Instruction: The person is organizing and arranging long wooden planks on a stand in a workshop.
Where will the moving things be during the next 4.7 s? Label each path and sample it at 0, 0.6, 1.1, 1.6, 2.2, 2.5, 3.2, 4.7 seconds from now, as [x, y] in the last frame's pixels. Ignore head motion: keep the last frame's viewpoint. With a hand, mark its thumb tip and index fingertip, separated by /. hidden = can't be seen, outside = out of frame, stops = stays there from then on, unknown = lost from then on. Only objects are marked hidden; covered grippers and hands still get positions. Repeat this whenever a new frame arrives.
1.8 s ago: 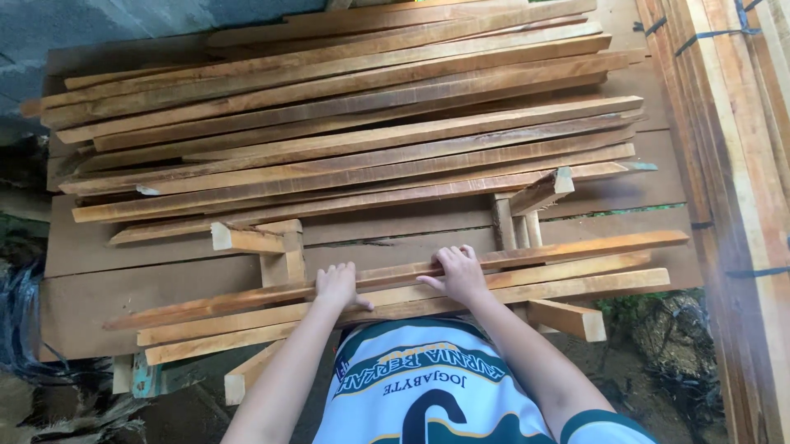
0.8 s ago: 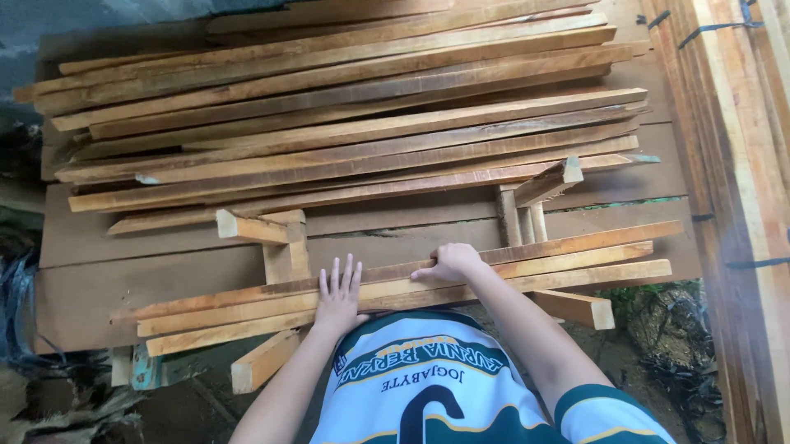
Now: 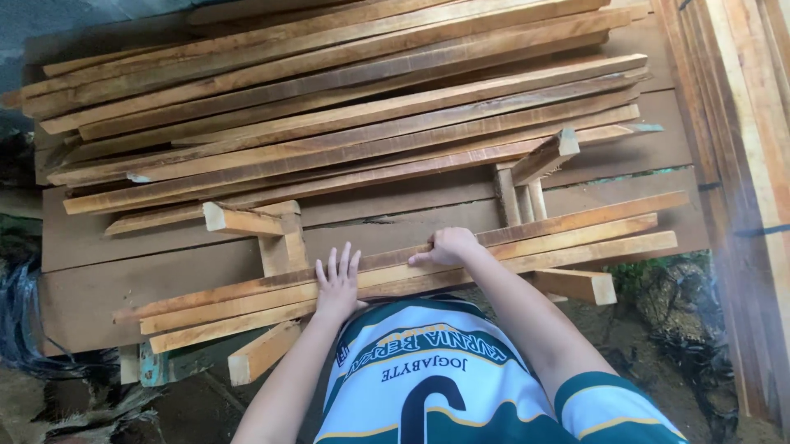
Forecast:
thin reddish-orange wooden plank: [405, 257] [402, 256] [401, 256] [406, 255] [410, 280] [409, 283] [403, 284] [401, 297]
pointed plank with teal tip: [383, 174] [383, 174] [383, 174] [383, 174] [383, 174] [383, 174] [383, 174] [374, 121]
left hand: [360, 307]/[356, 252] [362, 307]/[357, 251] [362, 307]/[358, 254] [373, 291]/[357, 257] [364, 304]/[361, 295] [368, 307]/[365, 298] [388, 301]/[383, 284] [290, 141]/[282, 126]
right hand: [409, 261]/[432, 250] [410, 264]/[432, 251] [410, 264]/[431, 252] [423, 263]/[431, 247] [433, 289]/[430, 275] [433, 290]/[432, 278] [403, 263]/[420, 265] [449, 107]/[450, 92]

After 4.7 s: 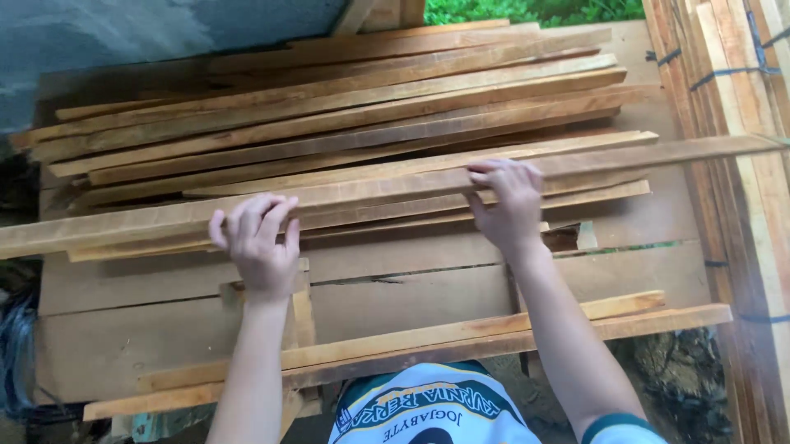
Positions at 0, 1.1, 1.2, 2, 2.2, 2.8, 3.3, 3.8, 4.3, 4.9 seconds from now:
pointed plank with teal tip: [389, 194] [393, 292] [393, 307] [398, 321] [398, 322] [400, 318] [400, 317] [400, 321] [397, 326] [406, 324]
left hand: [303, 213]/[296, 201] [339, 302]/[337, 289] [339, 309]/[340, 304] [376, 337]/[360, 318] [376, 340]/[360, 321] [379, 338]/[363, 316] [378, 333]/[364, 312] [380, 341]/[361, 327] [383, 328]/[364, 322] [303, 130]/[287, 102]
right hand: [465, 187]/[469, 178] [444, 292]/[444, 281] [434, 300]/[443, 300] [423, 320]/[444, 313] [423, 326]/[443, 317] [426, 323]/[433, 303] [416, 320]/[430, 307] [408, 339]/[434, 318] [409, 296]/[420, 297] [419, 124]/[430, 90]

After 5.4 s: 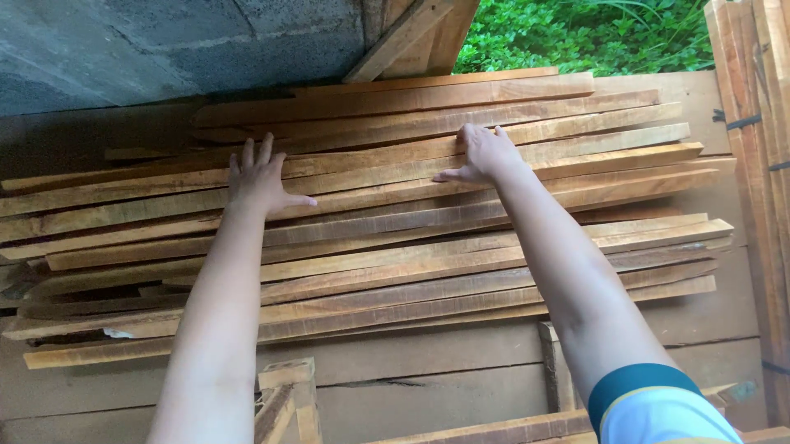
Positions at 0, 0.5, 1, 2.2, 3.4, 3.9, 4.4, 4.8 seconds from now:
long golden wooden plank: [352, 158] [357, 182] [362, 190] outside outside outside outside outside
pale yellow wooden plank: [352, 179] [357, 202] [362, 217] [381, 340] stops
left hand: [314, 202]/[281, 156] [324, 223]/[287, 175] [321, 235]/[296, 195] outside outside outside outside outside
right hand: [440, 177]/[462, 141] [440, 200]/[454, 157] [440, 215]/[455, 174] outside outside outside outside outside

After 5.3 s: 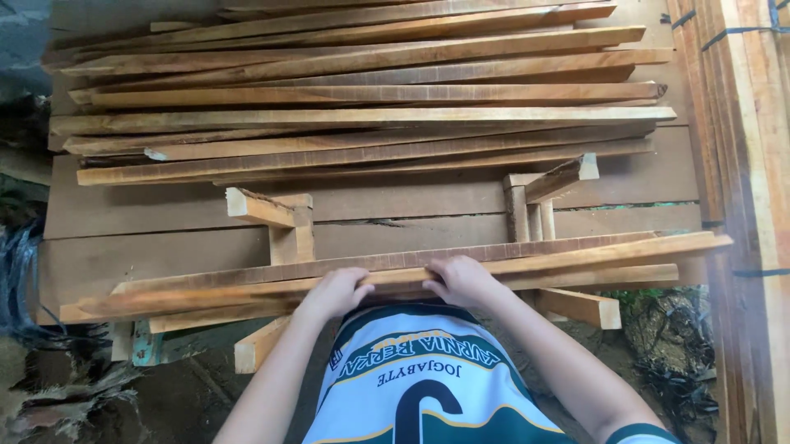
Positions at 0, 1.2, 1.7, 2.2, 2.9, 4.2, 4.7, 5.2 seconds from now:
thin reddish-orange wooden plank: [407, 282] [399, 212] stops
reddish plank with tapered end: [358, 53] [358, 53] [358, 53] [358, 53] [358, 53] [358, 53] [355, 49] [374, 55]
tan wooden plank with knot: hidden hidden hidden hidden hidden [358, 55] [363, 65] [374, 74]
left hand: [366, 288]/[368, 281] [364, 296]/[363, 285] [372, 297]/[372, 277] [372, 300]/[371, 280] [392, 293]/[393, 275] [358, 82]/[344, 62] [337, 74]/[314, 48] [335, 81]/[325, 53]
right hand: [427, 285]/[433, 275] [440, 291]/[439, 273] [439, 292]/[435, 271] [419, 267]/[427, 240] [399, 262]/[422, 246] [410, 77]/[420, 45] [424, 73]/[425, 52] [440, 76]/[441, 50]

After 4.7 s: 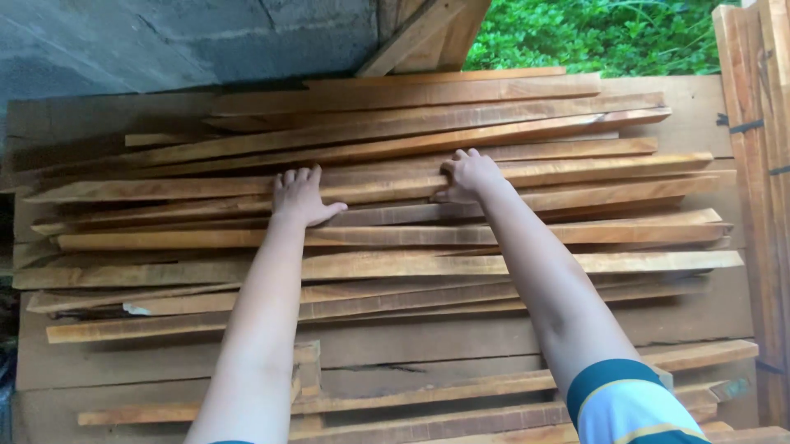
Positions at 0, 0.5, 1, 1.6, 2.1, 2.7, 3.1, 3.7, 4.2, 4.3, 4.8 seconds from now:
reddish plank with tapered end: [364, 178] [388, 198] [394, 273] outside [421, 426] [427, 437] [426, 434] [424, 442] [427, 435] stops
tan wooden plank with knot: [373, 191] [388, 213] [387, 271] [378, 303] stops
left hand: [343, 205]/[317, 169] [342, 221]/[329, 183] [368, 290]/[345, 262] outside [401, 429]/[393, 403] outside/[395, 413] outside/[393, 411] outside/[396, 420] [400, 443]/[390, 403] outside/[392, 406] outside/[396, 414]
right hand: [442, 197]/[443, 168] [464, 215]/[464, 185] [486, 288]/[496, 247] outside/[494, 413] [452, 430]/[455, 403] [453, 432]/[455, 413] [450, 432]/[456, 411] outside/[448, 439] [440, 443]/[442, 425] [440, 437]/[440, 419] [436, 440]/[439, 415]

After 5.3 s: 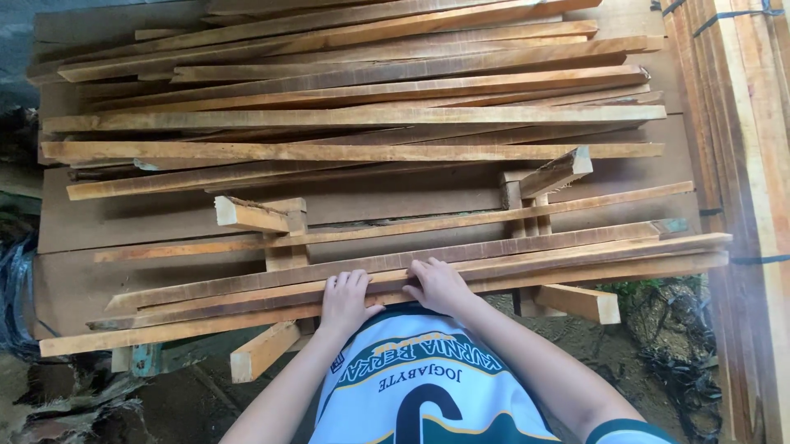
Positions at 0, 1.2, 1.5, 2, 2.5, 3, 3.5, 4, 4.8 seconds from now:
reddish plank with tapered end: [407, 276] [398, 282] [399, 282] [407, 283] [393, 287] [399, 295] stops
pale yellow wooden plank: [357, 116] [357, 116] [357, 116] [357, 116] [357, 116] [351, 123] [349, 154] stops
orange plank with dark saw marks: [374, 90] [374, 90] [374, 90] [374, 90] [374, 90] [374, 90] [365, 98] [365, 99] [383, 273]
left hand: [378, 310]/[368, 279] [385, 311]/[379, 278] [386, 312]/[377, 278] [386, 316]/[379, 278] [390, 287]/[373, 286] [358, 144]/[336, 116] [337, 141]/[321, 115] [329, 131]/[321, 110] [370, 290]/[357, 271]
right hand: [407, 290]/[416, 279] [388, 271]/[407, 255] [387, 273]/[412, 263] [384, 264]/[410, 267] [388, 269]/[398, 269] [407, 143]/[420, 113] [407, 132]/[419, 102] [442, 126]/[449, 104] [428, 281]/[440, 262]

